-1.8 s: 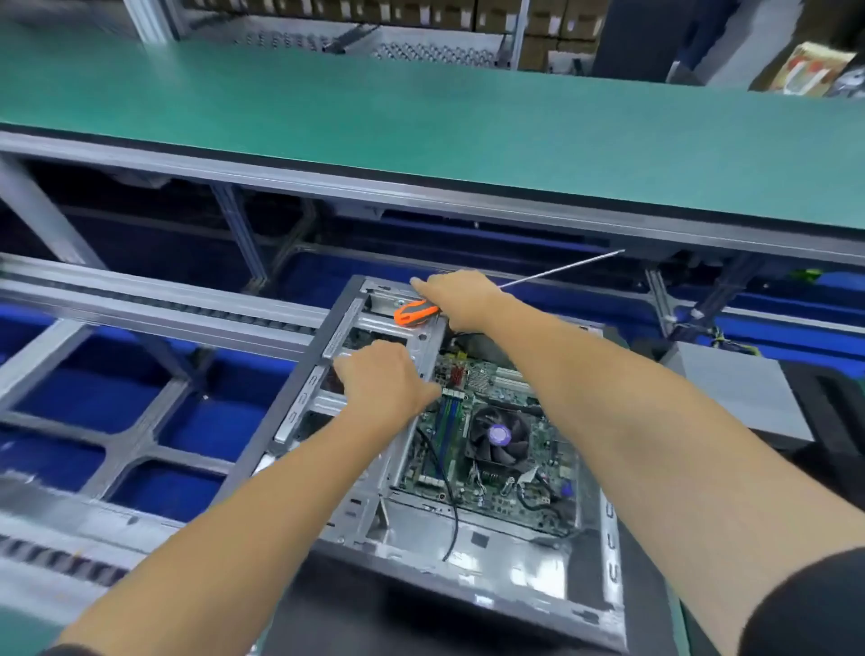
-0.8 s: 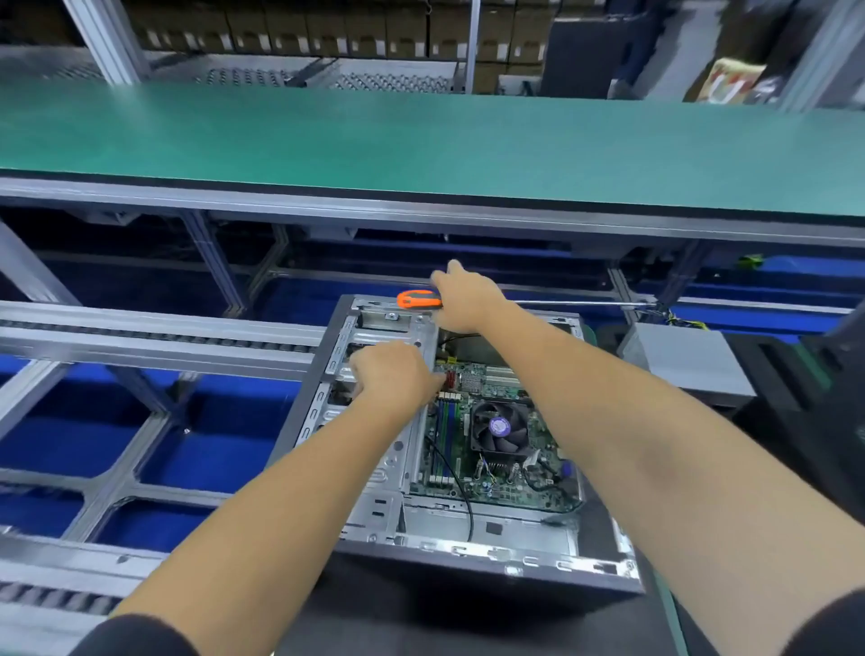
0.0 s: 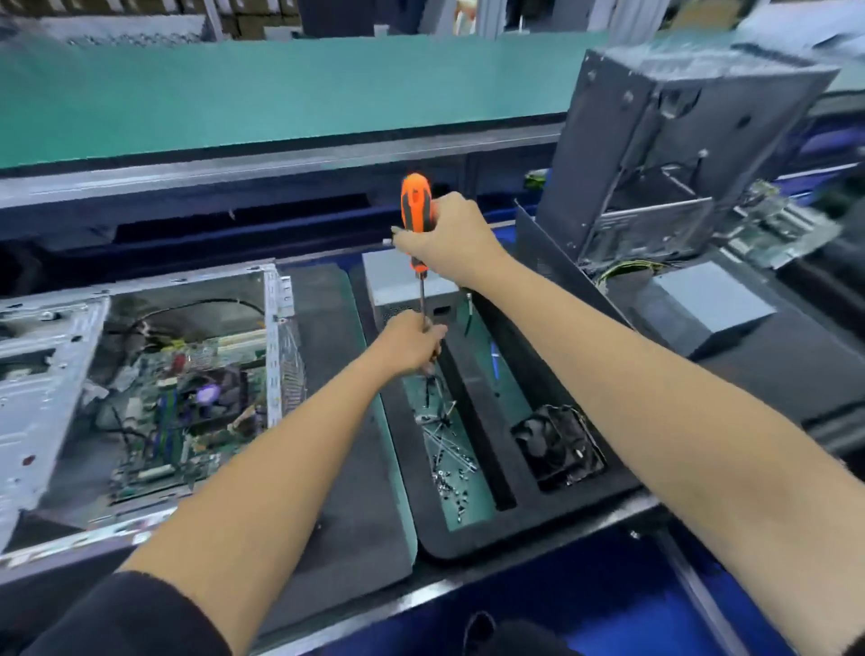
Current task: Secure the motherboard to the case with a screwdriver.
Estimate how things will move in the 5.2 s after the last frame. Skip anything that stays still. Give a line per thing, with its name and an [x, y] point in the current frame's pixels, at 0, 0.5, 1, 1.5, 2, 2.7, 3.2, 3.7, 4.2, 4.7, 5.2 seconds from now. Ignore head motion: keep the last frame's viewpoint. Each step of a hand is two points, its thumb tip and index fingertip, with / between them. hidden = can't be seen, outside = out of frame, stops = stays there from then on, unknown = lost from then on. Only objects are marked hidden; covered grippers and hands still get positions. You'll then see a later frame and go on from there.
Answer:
long screwdriver with orange and black handle: [420, 260] [469, 322] [482, 336] [488, 333] [481, 350] [485, 354] [471, 257] [285, 38] [94, 82] [133, 104] [157, 119]
small metal screw: hidden hidden hidden hidden hidden hidden [467, 409] [262, 286] [186, 298] [202, 306] [213, 310]
left hand: [440, 325]/[432, 352] [453, 461]/[455, 466] [466, 472]/[471, 474] [449, 448]/[452, 451] [474, 495]/[475, 493] [477, 490]/[477, 493] [462, 414]/[472, 412] [271, 302]/[271, 298] [201, 309]/[190, 315] [208, 313]/[200, 313] [216, 312]/[210, 311]
right hand: [402, 236]/[431, 239] [459, 324]/[479, 318] [469, 336]/[490, 332] [473, 316]/[495, 313] [467, 335]/[491, 329] [471, 340]/[496, 336] [455, 227]/[486, 226] outside [58, 18]/[84, 23] [105, 50]/[131, 53] [141, 77]/[160, 79]

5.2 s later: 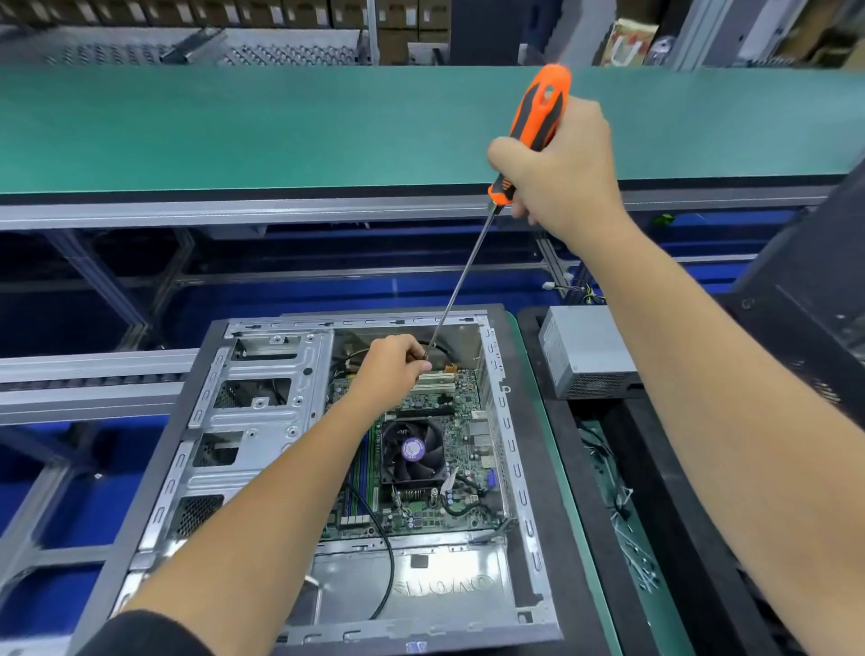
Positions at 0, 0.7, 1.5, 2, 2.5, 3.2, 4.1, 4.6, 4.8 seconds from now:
long screwdriver with orange and black handle: [501, 192] [499, 216] [482, 248] [480, 255] stops
small metal screw: [426, 357] [440, 370] hidden hidden hidden hidden hidden hidden hidden
left hand: [428, 360]/[423, 358] [436, 373]/[434, 374] [468, 374]/[467, 369] [467, 379]/[473, 373] [456, 377]/[470, 371] [467, 383]/[462, 379] [455, 380]/[464, 376] [466, 381]/[461, 380] [464, 379]/[462, 376]
right hand: [498, 147]/[529, 154] [489, 176]/[515, 182] [464, 217]/[491, 216] [461, 225]/[489, 225] [458, 228]/[484, 225] [463, 228]/[489, 228] [462, 229]/[481, 194] stops

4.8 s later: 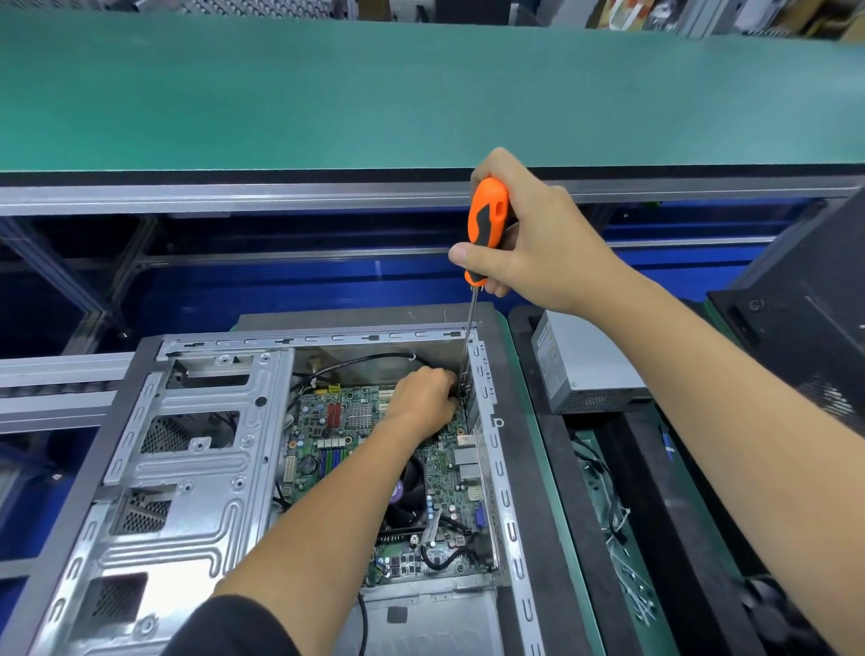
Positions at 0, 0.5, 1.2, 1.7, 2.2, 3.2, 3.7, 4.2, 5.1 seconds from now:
long screwdriver with orange and black handle: [476, 277] [468, 280] [465, 293] [473, 280] [479, 282] [463, 283] [477, 254] [464, 274] [480, 299]
left hand: [450, 396]/[448, 391] [450, 399]/[447, 395] [451, 398]/[444, 395] [436, 400]/[436, 400] [420, 403]/[430, 407] [442, 422]/[449, 419] [427, 406]/[437, 408] [427, 411]/[439, 417] [455, 438]/[442, 429]
right hand: [451, 243]/[476, 198] [444, 218]/[459, 228] [469, 259]/[452, 253] [449, 218]/[479, 226] [446, 207]/[494, 215] [444, 244]/[441, 217] [449, 187]/[489, 172] [440, 206]/[472, 195] [460, 231]/[496, 223]

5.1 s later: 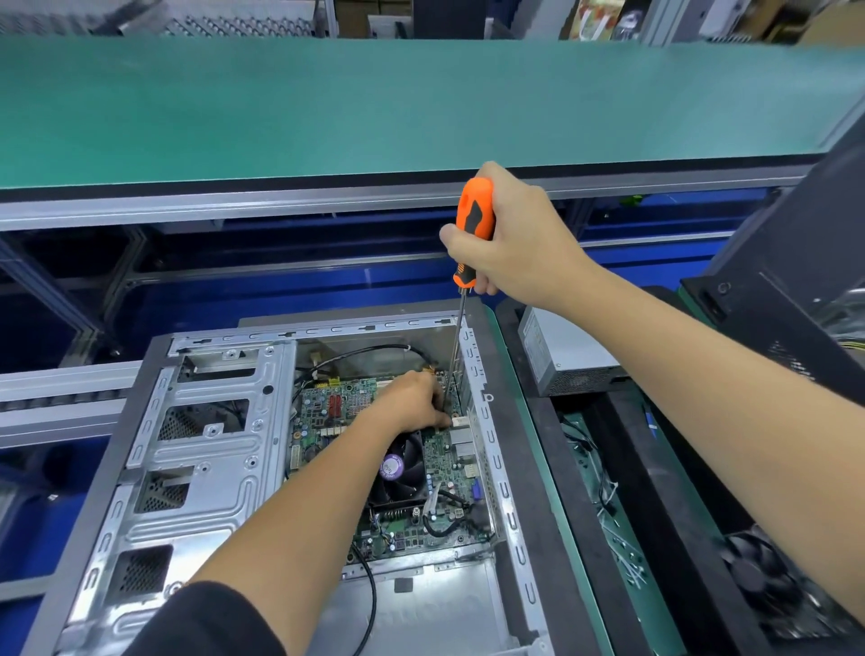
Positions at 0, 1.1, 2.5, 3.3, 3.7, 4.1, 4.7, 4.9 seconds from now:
long screwdriver with orange and black handle: [465, 279] [842, 425] [805, 516] [818, 515] [819, 515] [824, 495] outside outside
small metal screw: hidden hidden hidden hidden hidden hidden [639, 381] [595, 342]
left hand: [450, 421]/[437, 412] [677, 493]/[664, 497] [635, 569]/[633, 569] [626, 555]/[636, 561] [645, 566]/[647, 566] [647, 557]/[640, 556] [635, 383]/[636, 383] [581, 347]/[602, 352]
right hand: [444, 219]/[475, 211] [830, 358]/outside [782, 464]/[807, 463] [798, 463]/[817, 457] [796, 463]/[823, 460] [810, 440]/[825, 436] outside outside

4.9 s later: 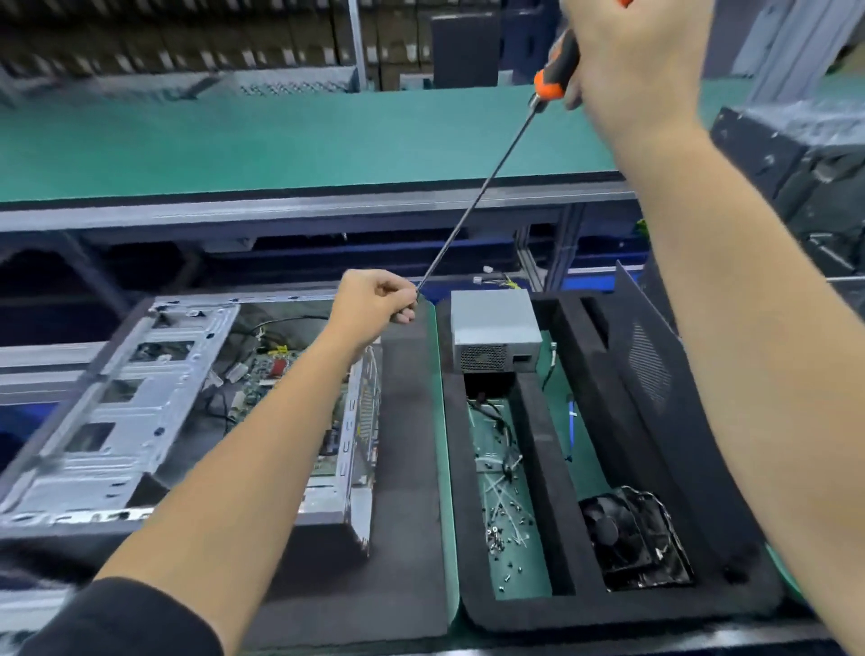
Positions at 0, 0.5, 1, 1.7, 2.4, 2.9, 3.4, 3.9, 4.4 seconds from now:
long screwdriver with orange and black handle: [549, 88] [366, 115] [300, 99] [304, 145] [304, 185] [300, 235] [303, 249] [299, 248] [318, 254]
small metal screw: [415, 292] [379, 326] [307, 309] [310, 320] [339, 334] hidden hidden hidden hidden
left hand: [409, 298]/[415, 298] [374, 330]/[371, 334] [306, 319]/[305, 314] [308, 333]/[307, 329] [337, 348]/[339, 336] [359, 370]/[363, 362] [357, 375]/[368, 369] [357, 373]/[357, 369] [357, 375]/[364, 371]
right hand: outside/[578, 37] [338, 20]/[363, 48] [284, 15]/[306, 49] [289, 78]/[307, 93] [285, 127]/[306, 130] [274, 196]/[299, 192] [279, 215]/[301, 204] [267, 213]/[288, 202] [300, 201]/[323, 205]

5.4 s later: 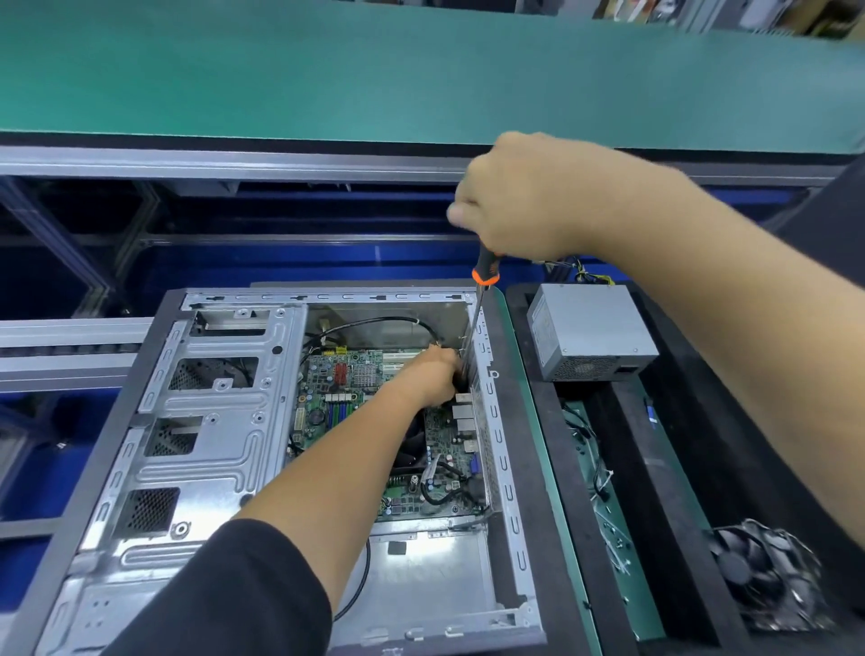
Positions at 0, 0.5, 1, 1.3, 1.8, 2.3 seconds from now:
long screwdriver with orange and black handle: [485, 273] [486, 271] [472, 266] [479, 255] [580, 129] [569, 491]
left hand: [439, 381]/[450, 373] [438, 379]/[447, 372] [452, 385]/[449, 372] [458, 384]/[450, 377] [448, 305]/[445, 320] [507, 314]/[514, 309]
right hand: [479, 203]/[502, 222] [465, 210]/[502, 219] [450, 214]/[467, 210] [455, 211]/[480, 195] outside/[616, 44] [550, 472]/[549, 439]

